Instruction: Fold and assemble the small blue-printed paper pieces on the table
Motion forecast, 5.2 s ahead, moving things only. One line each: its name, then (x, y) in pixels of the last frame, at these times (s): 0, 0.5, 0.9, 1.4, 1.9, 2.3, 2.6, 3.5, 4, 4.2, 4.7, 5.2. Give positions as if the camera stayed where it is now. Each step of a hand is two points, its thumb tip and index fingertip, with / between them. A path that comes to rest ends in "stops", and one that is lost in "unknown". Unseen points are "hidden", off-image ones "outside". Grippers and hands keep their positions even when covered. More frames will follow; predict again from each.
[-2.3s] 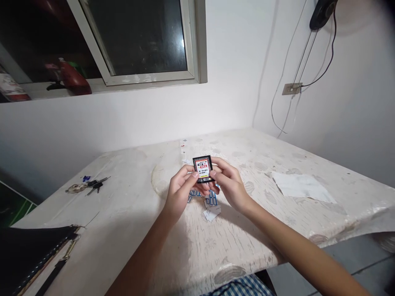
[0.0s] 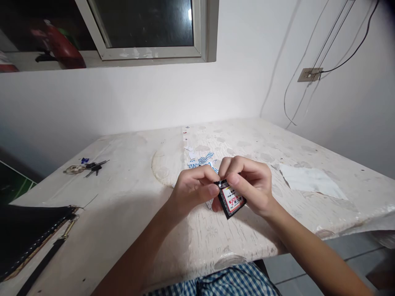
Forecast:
small black case with red and white label: (231, 198) (247, 175) (261, 175) stops
bunch of blue-printed paper pieces: (202, 162) (202, 162) (202, 162) (205, 171) (202, 172) (205, 172) (206, 172) (204, 173) (202, 174) (201, 174) (203, 170) (202, 174)
left hand: (221, 186)/(217, 192) (213, 166)/(210, 174) (208, 166)/(206, 171) (197, 170)/(194, 164) (201, 179)/(197, 161) (194, 167)/(196, 155) (203, 180)/(196, 156) (191, 169)/(196, 156) (186, 157)/(190, 148) (187, 160)/(193, 149) (199, 177)/(196, 153) (187, 197)/(189, 163)
right hand: (229, 176)/(235, 191) (239, 173)/(234, 165) (263, 174)/(258, 161) (205, 176)/(204, 157) (207, 170)/(197, 161) (202, 170)/(199, 155) (200, 181)/(195, 162) (211, 170)/(199, 163) (214, 158)/(203, 147) (216, 159)/(204, 146) (202, 178)/(200, 157) (220, 195)/(206, 174)

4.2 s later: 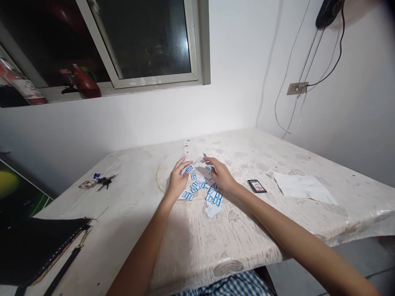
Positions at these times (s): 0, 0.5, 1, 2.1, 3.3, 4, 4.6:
bunch of blue-printed paper pieces: (198, 185) (200, 181) (200, 185) (201, 178) (204, 182) stops
left hand: (189, 172)/(193, 162) (199, 188)/(197, 165) (189, 206)/(191, 174) (188, 171)/(190, 162) (196, 188)/(193, 170) (198, 178)/(200, 172) (193, 169)/(196, 164)
right hand: (214, 170)/(203, 159) (202, 189)/(200, 169) (219, 204)/(206, 185) (211, 169)/(206, 161) (213, 207)/(206, 204) (210, 181)/(203, 177) (211, 165)/(208, 160)

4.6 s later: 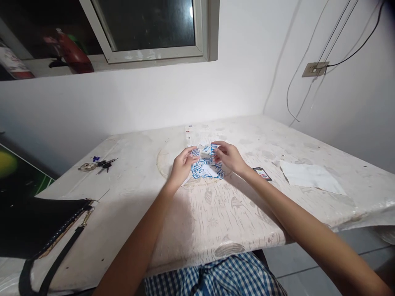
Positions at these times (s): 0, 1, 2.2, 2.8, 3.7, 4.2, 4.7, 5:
left hand: (195, 154)/(197, 149) (203, 170)/(206, 162) (190, 156)/(196, 146) (191, 158)/(197, 146) (188, 150)/(183, 141) (193, 147)/(189, 140) (194, 147)/(187, 130) (192, 147)/(189, 144)
right hand: (214, 151)/(210, 146) (206, 166)/(198, 153) (218, 150)/(212, 143) (218, 152)/(212, 144) (200, 146)/(200, 140) (199, 145)/(197, 135) (194, 147)/(199, 136) (198, 143)/(194, 136)

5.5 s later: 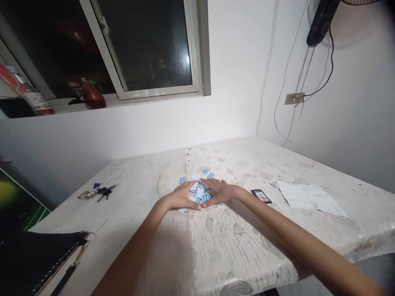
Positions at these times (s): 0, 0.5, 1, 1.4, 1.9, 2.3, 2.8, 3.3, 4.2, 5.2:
left hand: (199, 211)/(196, 181) (207, 209)/(206, 192) (191, 180)/(193, 172) (201, 199)/(197, 174) (195, 202)/(197, 184) (190, 223)/(187, 212) (189, 223)/(189, 215) (194, 218)/(190, 218) (206, 208)/(204, 196) (210, 203)/(209, 192)
right hand: (205, 209)/(202, 179) (205, 205)/(196, 187) (214, 179)/(207, 167) (212, 198)/(202, 176) (209, 200)/(198, 177) (204, 199)/(195, 180) (202, 188)/(194, 178) (204, 184)/(195, 180) (212, 191)/(205, 194) (213, 191)/(210, 194)

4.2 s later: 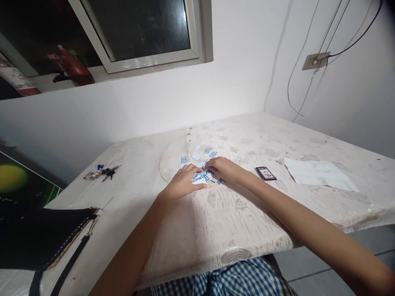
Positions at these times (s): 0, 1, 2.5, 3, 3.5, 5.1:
left hand: (206, 185)/(204, 173) (210, 180)/(209, 170) (201, 162)/(203, 165) (202, 165)/(201, 161) (201, 163)/(200, 164) (173, 162)/(171, 157)
right hand: (213, 169)/(205, 172) (213, 169)/(210, 172) (206, 156)/(203, 164) (204, 165)/(198, 156) (202, 163)/(199, 155) unknown

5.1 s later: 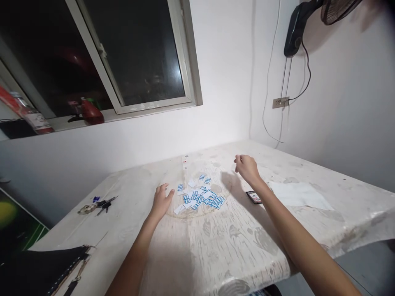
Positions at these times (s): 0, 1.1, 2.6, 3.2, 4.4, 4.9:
left hand: (172, 190)/(170, 185) (206, 212)/(202, 193) (187, 192)/(192, 187) (194, 198)/(191, 186) (186, 181)/(187, 178) (203, 200)/(198, 182)

